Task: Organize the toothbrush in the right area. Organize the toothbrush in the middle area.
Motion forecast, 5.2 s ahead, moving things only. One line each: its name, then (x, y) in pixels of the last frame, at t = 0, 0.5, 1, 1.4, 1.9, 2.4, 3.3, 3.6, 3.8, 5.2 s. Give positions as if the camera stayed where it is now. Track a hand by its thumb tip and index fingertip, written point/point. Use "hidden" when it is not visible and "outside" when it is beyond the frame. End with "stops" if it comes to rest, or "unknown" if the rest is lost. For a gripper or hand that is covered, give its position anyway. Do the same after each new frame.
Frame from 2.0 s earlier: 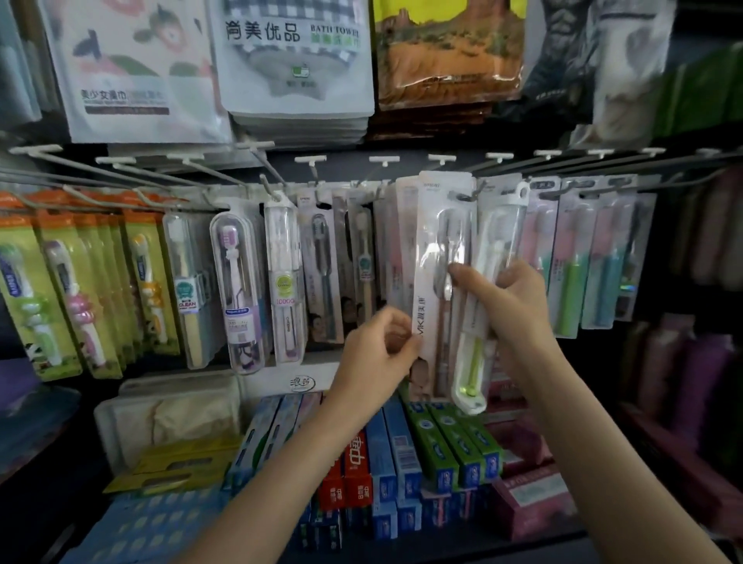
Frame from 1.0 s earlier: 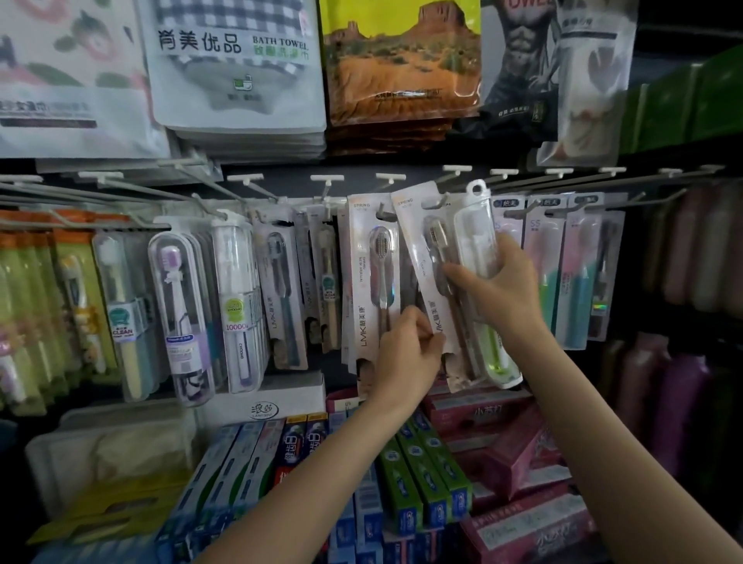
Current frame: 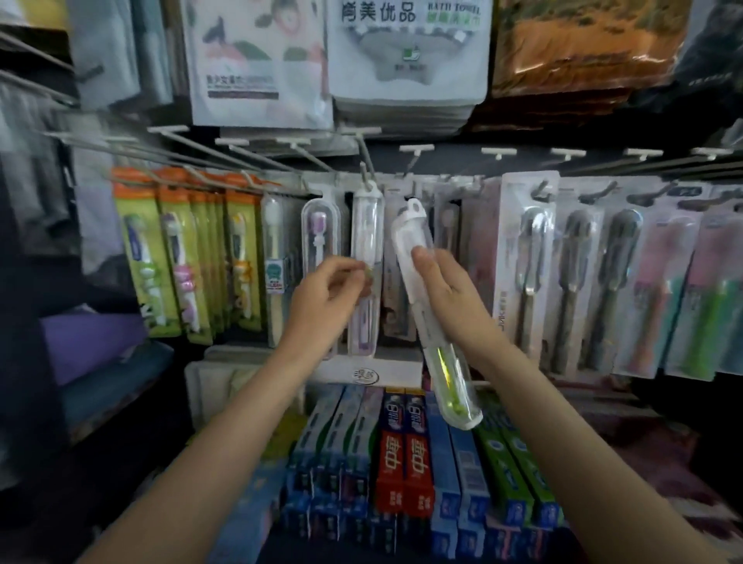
green toothbrush in clear case: (434, 316) (369, 305) (362, 277) (362, 283) (362, 280) (354, 275) stops
beige toothbrush with teal label: (448, 238) (448, 238) (448, 238) (448, 238) (448, 238) (448, 238) (451, 254) (452, 261) (441, 265) (276, 265)
left hand: (363, 270)/(371, 265) (342, 270)/(342, 238) (317, 282)/(325, 247) (328, 298)/(340, 262) (320, 305)/(333, 265) (320, 314)/(331, 275) (319, 311)/(331, 277) (318, 313)/(330, 275) (320, 313)/(331, 275) (217, 270)/(208, 231)
right hand: (413, 248)/(410, 274) (367, 264)/(376, 230) (363, 222)/(378, 176) (361, 221)/(376, 175) (369, 239)/(380, 211) (427, 287)/(435, 268) (451, 284)/(457, 267) (455, 298)/(467, 250) (443, 304)/(454, 254) (300, 296)/(293, 248)

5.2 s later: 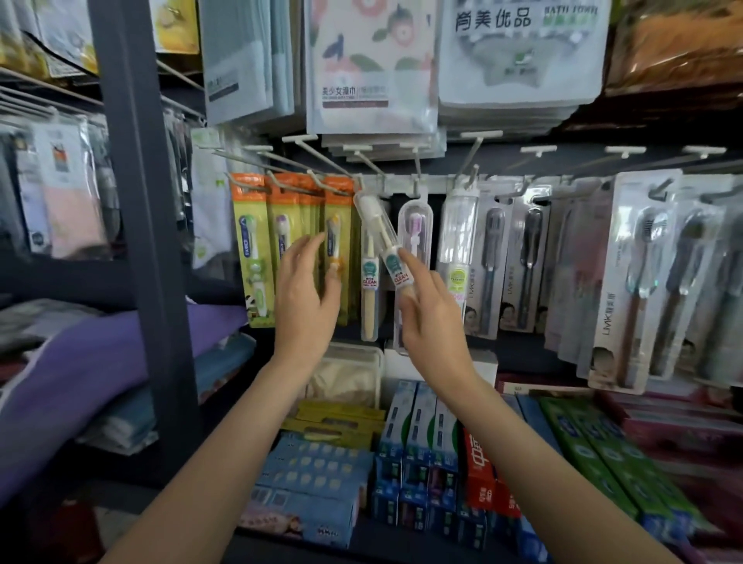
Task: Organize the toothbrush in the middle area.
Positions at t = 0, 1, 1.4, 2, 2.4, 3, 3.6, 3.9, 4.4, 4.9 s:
beige toothbrush with teal label: (392, 262) (370, 263) (378, 270) stops
gray toothbrush on white card: (525, 265) (525, 265) (525, 265) (534, 265) (557, 261) (564, 262) (562, 280) (555, 276) (559, 278) (496, 264)
left hand: (330, 266)/(322, 230) (368, 266)/(363, 223) (476, 291)/(459, 230) (460, 295)/(451, 242) (450, 295)/(444, 242) (449, 296)/(443, 244) (446, 300)/(443, 244) (438, 301)/(444, 244) stops
right hand: (405, 293)/(399, 246) (501, 291)/(489, 264) (523, 291)/(528, 266) (512, 299)/(509, 287) (562, 275)/(571, 260) (558, 302)/(569, 260) (542, 330)/(554, 288) (550, 316)/(556, 274) (545, 296)/(557, 254) (486, 296)/(507, 255)

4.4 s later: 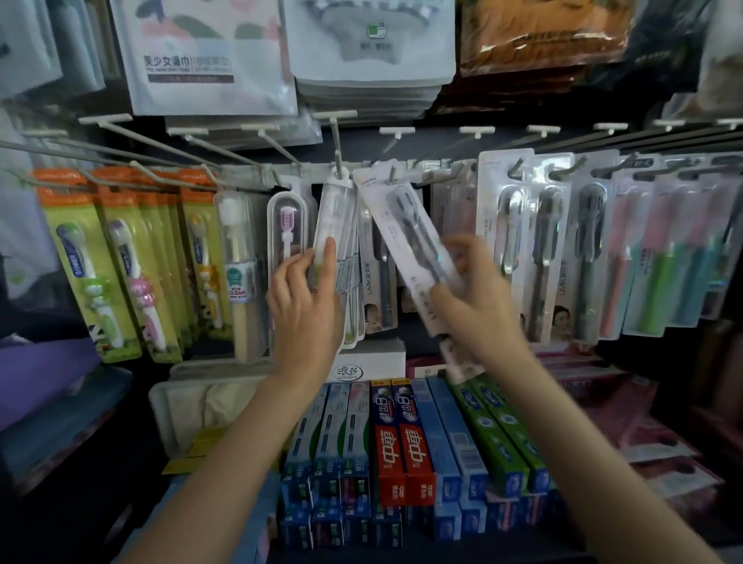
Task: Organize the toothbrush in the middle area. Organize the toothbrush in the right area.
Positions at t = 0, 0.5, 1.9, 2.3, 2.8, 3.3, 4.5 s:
brown toothbrush on white card: (504, 252) (504, 252) (490, 265) (431, 266) (428, 256) stops
gray toothbrush on white card: (426, 267) (379, 256) stops
dark-bristled toothbrush on white card: (547, 251) (547, 251) (547, 251) (547, 251) (547, 251) (549, 244) (579, 259)
left hand: (326, 300)/(324, 240) (328, 300)/(322, 244) (337, 305)/(332, 250) (328, 316)/(332, 250) (337, 311)/(335, 250) (330, 306)/(329, 247) (332, 312)/(330, 248)
right hand: (427, 284)/(434, 239) (379, 288)/(394, 244) (510, 289)/(502, 229) (432, 259)/(442, 221) (428, 259)/(444, 224) (514, 262)/(526, 215) (592, 280)/(599, 222)

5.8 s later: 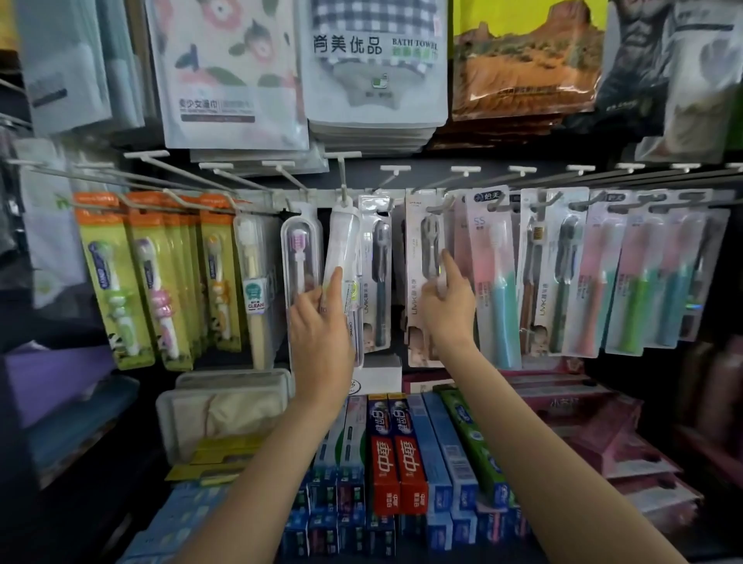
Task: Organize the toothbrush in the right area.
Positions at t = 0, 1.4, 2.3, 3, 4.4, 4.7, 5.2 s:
tan toothbrush on white card: (534, 277) (546, 271) (467, 282) (462, 250) stops
teal toothbrush in pink-teal pack: (496, 279) (496, 279) (496, 279) (496, 279) (496, 282) (487, 282) (458, 277)
left hand: (332, 329)/(333, 269) (341, 321)/(337, 266) (348, 322)/(336, 267) (344, 323)/(338, 269) (349, 315)/(342, 269) (369, 350)/(368, 313) (444, 294)/(447, 284)
right hand: (431, 282)/(443, 247) (564, 295)/(570, 244) (478, 301)/(468, 250) (455, 309)/(452, 276) (500, 319)/(506, 302) (490, 334)/(496, 310) (491, 352)/(490, 333)

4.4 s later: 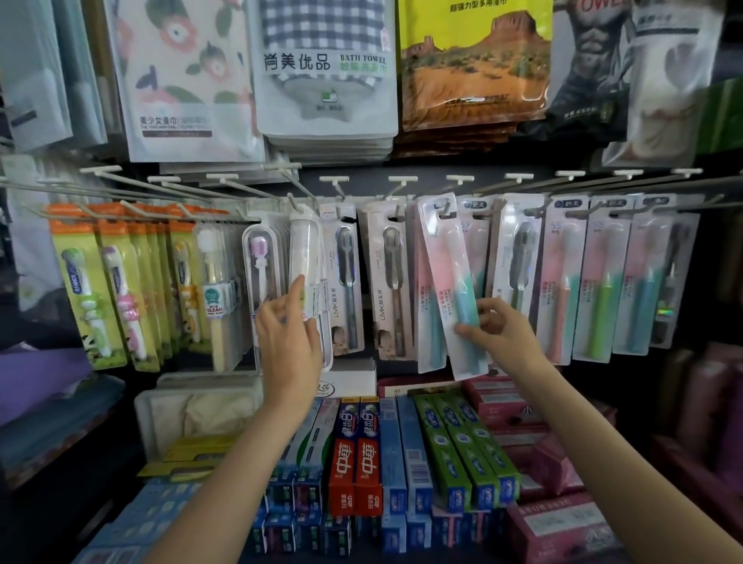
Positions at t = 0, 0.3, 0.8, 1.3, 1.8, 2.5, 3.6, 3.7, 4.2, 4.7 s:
teal toothbrush in pink-teal pack: (454, 287) (447, 288) (416, 282) (401, 270) (421, 285) (430, 284) (410, 274) (413, 275) (426, 284) (400, 271)
teal toothbrush in pink-teal pack: (427, 291) (427, 291) (427, 291) (427, 291) (472, 289) (445, 287) stops
children's toothbrush in yellow-orange pack: hidden hidden hidden hidden hidden hidden (456, 290) (456, 290) (438, 326) (464, 279)
left hand: (306, 320)/(298, 275) (323, 353)/(322, 317) (399, 299)/(403, 290) (376, 284)/(378, 273) (402, 301)/(401, 293) (416, 307)/(412, 305) (381, 289)/(379, 282) (386, 292)/(384, 285) (411, 304)/(414, 305) (376, 283)/(381, 275)
right hand: (455, 324)/(463, 308) (445, 339)/(455, 316) (446, 357)/(447, 338) (408, 332)/(437, 303) (476, 336)/(479, 310) (495, 314)/(514, 306) (473, 315)/(478, 288) (454, 313)/(458, 289) (429, 311)/(433, 301) (475, 298)/(475, 264)

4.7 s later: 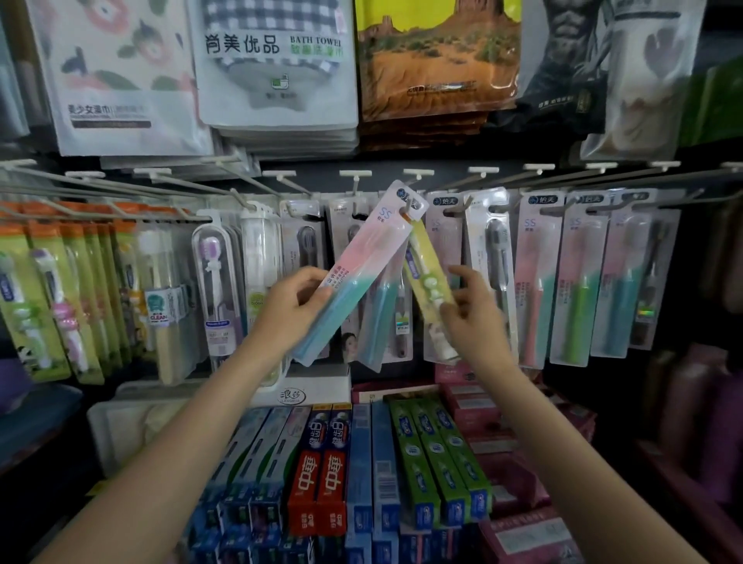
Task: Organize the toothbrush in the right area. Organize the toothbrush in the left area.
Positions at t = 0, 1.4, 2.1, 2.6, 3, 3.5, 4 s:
teal toothbrush in pink-teal pack: (358, 274) (416, 284) stops
children's toothbrush in yellow-orange pack: (430, 281) (271, 327) outside outside outside outside outside
left hand: (336, 287)/(342, 278) (213, 289)/(202, 280) outside outside outside (9, 272)/outside (191, 300)/(191, 252)
right hand: (444, 301)/(444, 264) (312, 351)/(306, 316) (83, 326)/(62, 315) (129, 301)/(104, 297) (127, 292)/(107, 289) (178, 295)/(156, 291) (320, 273)/(317, 253)

